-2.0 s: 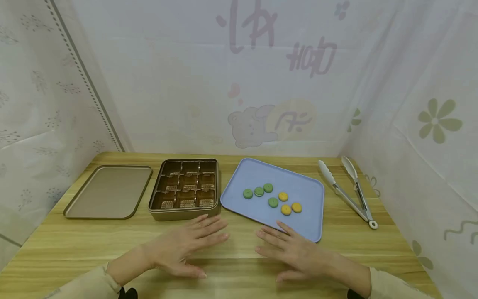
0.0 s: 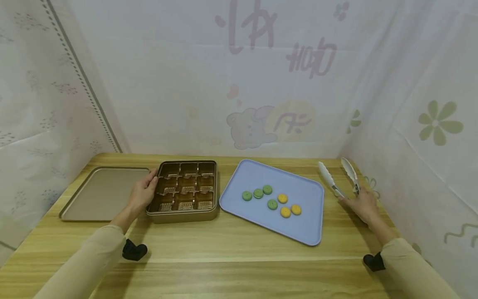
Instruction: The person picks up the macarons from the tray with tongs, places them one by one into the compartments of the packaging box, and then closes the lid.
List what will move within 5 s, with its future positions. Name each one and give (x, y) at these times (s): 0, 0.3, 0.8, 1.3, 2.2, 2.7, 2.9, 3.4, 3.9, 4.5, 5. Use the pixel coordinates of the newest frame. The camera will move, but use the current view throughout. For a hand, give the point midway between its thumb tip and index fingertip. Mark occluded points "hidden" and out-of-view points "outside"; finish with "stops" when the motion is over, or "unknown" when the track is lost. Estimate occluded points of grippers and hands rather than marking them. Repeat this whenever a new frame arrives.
metal tongs with white tips: (347, 192) (348, 192) (338, 193) (331, 210) (329, 219) (329, 218) (328, 218) (323, 213) (287, 203) (240, 202) (226, 195)
yellow macaron: (296, 209) (296, 209) (296, 209) (296, 209) (296, 209) (297, 208) (296, 208) (291, 201) (257, 195) (209, 197) (200, 195)
right hand: (343, 197) (345, 197) (339, 199) (338, 216) (337, 225) (337, 225) (337, 225) (330, 218) (296, 207) (247, 204) (235, 196)

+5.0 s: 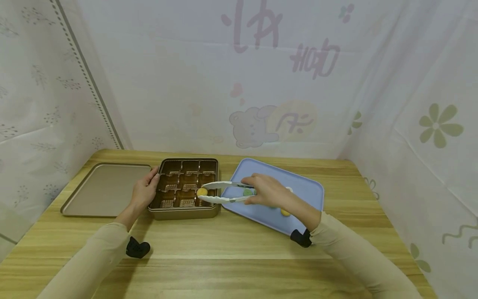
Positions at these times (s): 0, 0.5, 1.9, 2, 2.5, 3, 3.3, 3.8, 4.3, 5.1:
metal tongs with white tips: (230, 192) (228, 191) (237, 190) (244, 190) (293, 203) (318, 220) stops
yellow macaron: (202, 193) (201, 195) (207, 202) stops
right hand: (236, 194) (233, 193) (241, 195) (248, 196) (300, 211) (325, 228) stops

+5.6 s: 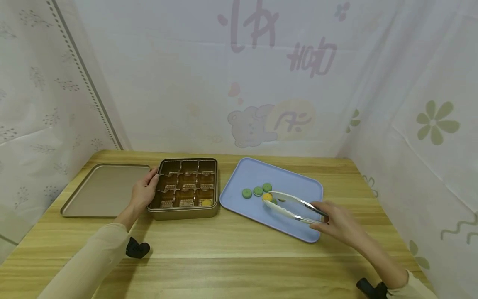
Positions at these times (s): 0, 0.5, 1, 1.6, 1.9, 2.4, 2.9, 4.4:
metal tongs with white tips: (300, 210) (250, 196) (226, 196) (214, 196) (211, 195) (209, 194) (209, 194) (293, 200)
yellow macaron: (267, 198) (217, 188) (194, 191) (183, 195) (181, 195) (180, 196) hidden (186, 203)
right hand: (305, 217) (257, 202) (233, 201) (220, 198) (217, 197) (214, 195) (214, 196) (298, 206)

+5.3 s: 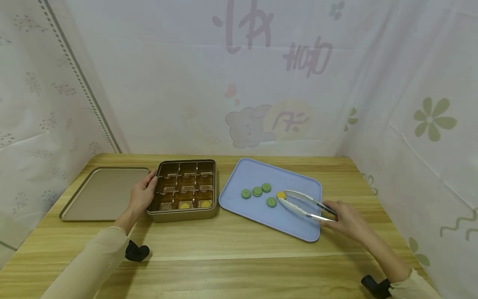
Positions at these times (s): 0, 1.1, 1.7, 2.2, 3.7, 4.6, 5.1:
metal tongs with white tips: (311, 208) (311, 208) (310, 205) (290, 196) (191, 199) (192, 198) (213, 199)
yellow macaron: (282, 196) (281, 195) (281, 191) (259, 184) (162, 199) (164, 204) (166, 207)
right hand: (316, 214) (315, 214) (315, 210) (295, 203) (197, 200) (196, 200) (217, 202)

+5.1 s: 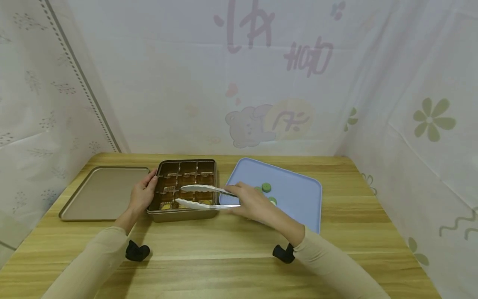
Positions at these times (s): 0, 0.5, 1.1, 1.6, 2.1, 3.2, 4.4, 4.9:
metal tongs with white tips: (213, 199) (268, 200) (299, 211) (301, 214) (300, 215) (300, 214) (244, 187) (231, 183)
green macaron: (273, 201) (273, 201) (273, 201) (273, 201) (272, 201) (271, 199) (214, 178) (204, 179)
right hand: (218, 202) (271, 205) (303, 217) (307, 221) (307, 221) (306, 219) (248, 193) (235, 188)

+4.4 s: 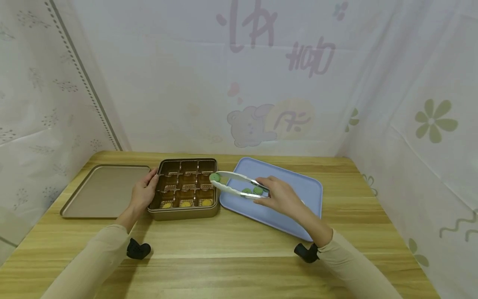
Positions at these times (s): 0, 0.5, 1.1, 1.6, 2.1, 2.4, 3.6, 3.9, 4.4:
metal tongs with white tips: (245, 187) (231, 183) (228, 182) (227, 182) (244, 181) (274, 187) (294, 197) stops
green macaron: (215, 178) (205, 178) (203, 180) (205, 184) (207, 187) stops
right hand: (249, 193) (236, 188) (233, 187) (231, 187) (248, 186) (278, 193) (298, 204) stops

